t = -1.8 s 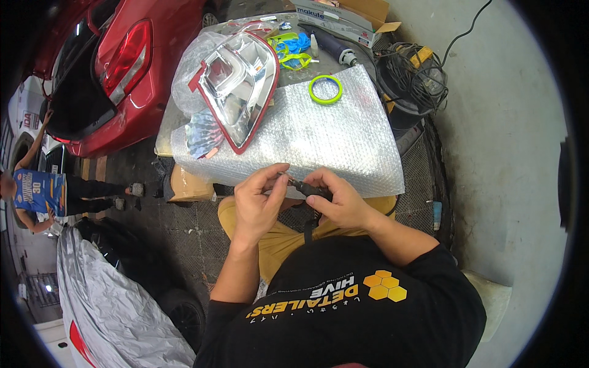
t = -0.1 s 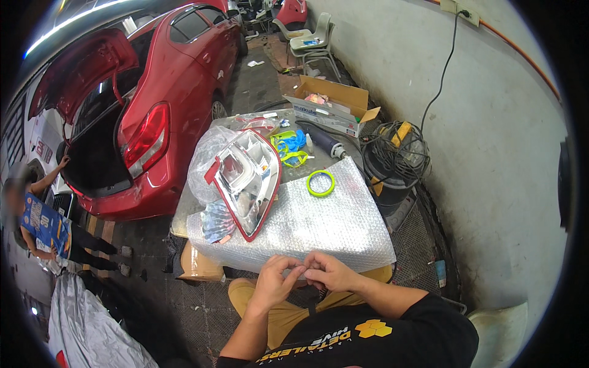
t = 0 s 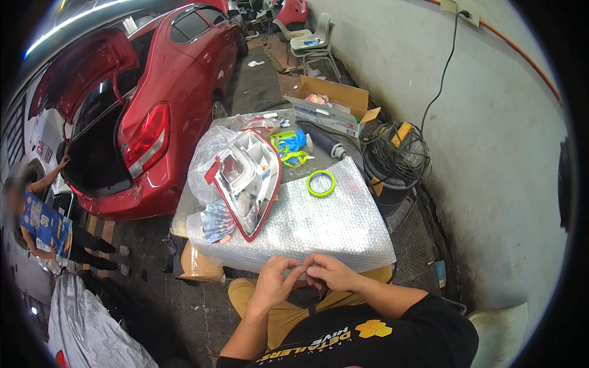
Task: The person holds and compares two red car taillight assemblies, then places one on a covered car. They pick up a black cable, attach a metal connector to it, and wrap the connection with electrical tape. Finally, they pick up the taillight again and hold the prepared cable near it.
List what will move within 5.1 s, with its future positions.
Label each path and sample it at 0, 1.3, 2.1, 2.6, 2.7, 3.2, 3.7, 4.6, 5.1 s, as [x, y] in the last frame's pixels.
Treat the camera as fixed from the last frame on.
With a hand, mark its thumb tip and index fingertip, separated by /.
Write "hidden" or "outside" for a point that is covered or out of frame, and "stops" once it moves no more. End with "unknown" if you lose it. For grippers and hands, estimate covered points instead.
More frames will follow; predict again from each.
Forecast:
black corded rotary tool handpiece with metal tip: [311, 276] hidden hidden [321, 282] [324, 282] [333, 278] [329, 279] [329, 245] [336, 246]
left hand: [302, 269]/[300, 266] [303, 272]/[300, 270] [306, 274]/[303, 270] [311, 272]/[307, 267] [311, 272]/[307, 267] [320, 275]/[311, 276] [320, 273]/[310, 272] [332, 253]/[338, 237] [336, 255]/[340, 242]
right hand: [309, 270]/[303, 274] [307, 275]/[304, 274] [311, 275]/[307, 275] [318, 272]/[311, 274] [320, 270]/[314, 273] [324, 275]/[326, 272] [325, 271]/[326, 272] [328, 229]/[326, 231] [339, 230]/[333, 230]

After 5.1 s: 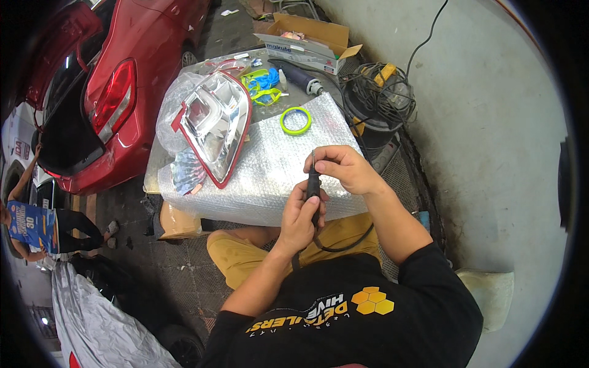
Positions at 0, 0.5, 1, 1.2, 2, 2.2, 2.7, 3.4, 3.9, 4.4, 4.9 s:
black corded rotary tool handpiece with metal tip: [314, 187] [320, 193] [324, 196] [325, 195] [331, 199] [329, 193] [334, 199] [341, 204] [352, 211] [366, 219] [326, 181]
left hand: [314, 197]/[318, 183] [320, 202]/[323, 186] [326, 204]/[326, 191] [327, 204]/[328, 190] [330, 207]/[336, 198] [324, 199]/[335, 196] [331, 202]/[341, 202] [339, 208]/[347, 211] [349, 218]/[357, 219] [362, 227]/[366, 217] [336, 191]/[334, 177]
right hand: [316, 168]/[310, 169] [321, 176]/[319, 174] [327, 178]/[325, 180] [326, 178]/[328, 181] [334, 177]/[329, 180] [331, 171]/[325, 173] [339, 179]/[330, 176] [346, 186]/[348, 188] [358, 198]/[369, 197] [374, 205]/[386, 213] [344, 200]/[334, 196]

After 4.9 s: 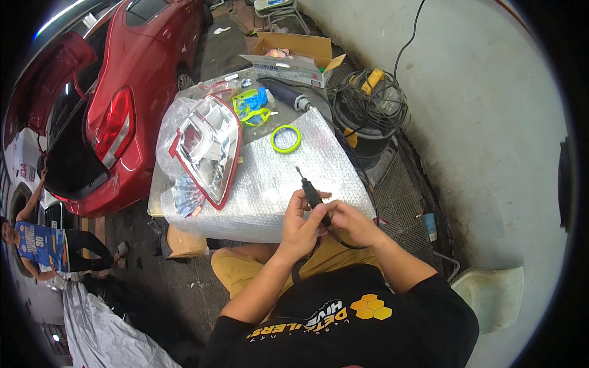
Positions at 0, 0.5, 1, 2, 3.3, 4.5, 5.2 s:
black corded rotary tool handpiece with metal tip: [314, 198] [406, 176] [362, 153] [309, 139] [324, 68] [208, 122] [241, 112]
red and chrome taillight assembly: [208, 149] [208, 149] [208, 149] [204, 152] [146, 246] [184, 185] [203, 181]
lime green tape roll: [285, 139] [285, 139] [285, 139] [285, 139] [302, 92] hidden hidden
left hand: [324, 207]/[322, 194] [309, 253]/[311, 240] [197, 187]/[192, 183] [177, 163]/[191, 161] [156, 304]/[156, 288] [201, 251]/[203, 232] [254, 248]/[240, 228]
right hand: [334, 215]/[324, 212] [394, 186]/[394, 188] [359, 162]/[360, 149] [309, 149]/[313, 143] [316, 86]/[320, 86] [203, 159]/[203, 149] [240, 159]/[228, 148]

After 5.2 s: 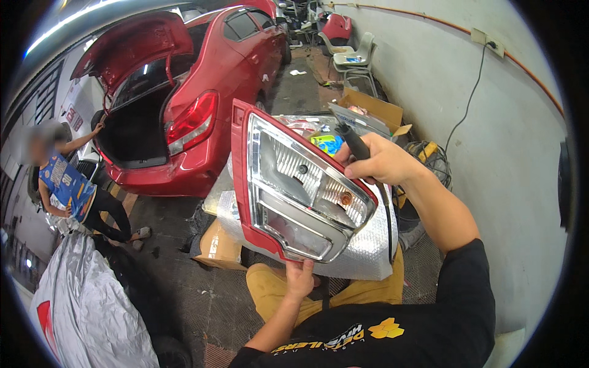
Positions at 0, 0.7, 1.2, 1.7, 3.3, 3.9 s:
black corded rotary tool handpiece with metal tip: [355, 144] [371, 150] [374, 142] [360, 150] [371, 203] [368, 201]
red and chrome taillight assembly: [300, 187] [305, 188] [307, 179] [294, 175] [293, 209] [295, 209]
left hand: [309, 259]/[299, 241] [327, 258]/[323, 249] [320, 258]/[308, 244] [282, 246]/[259, 223] [256, 210]/[259, 195] [259, 210]/[262, 196]
right hand: [347, 175]/[336, 166] [364, 182]/[353, 172] [362, 172]/[351, 163] [350, 177]/[345, 170] [373, 207]/[368, 200] [372, 204]/[367, 197]

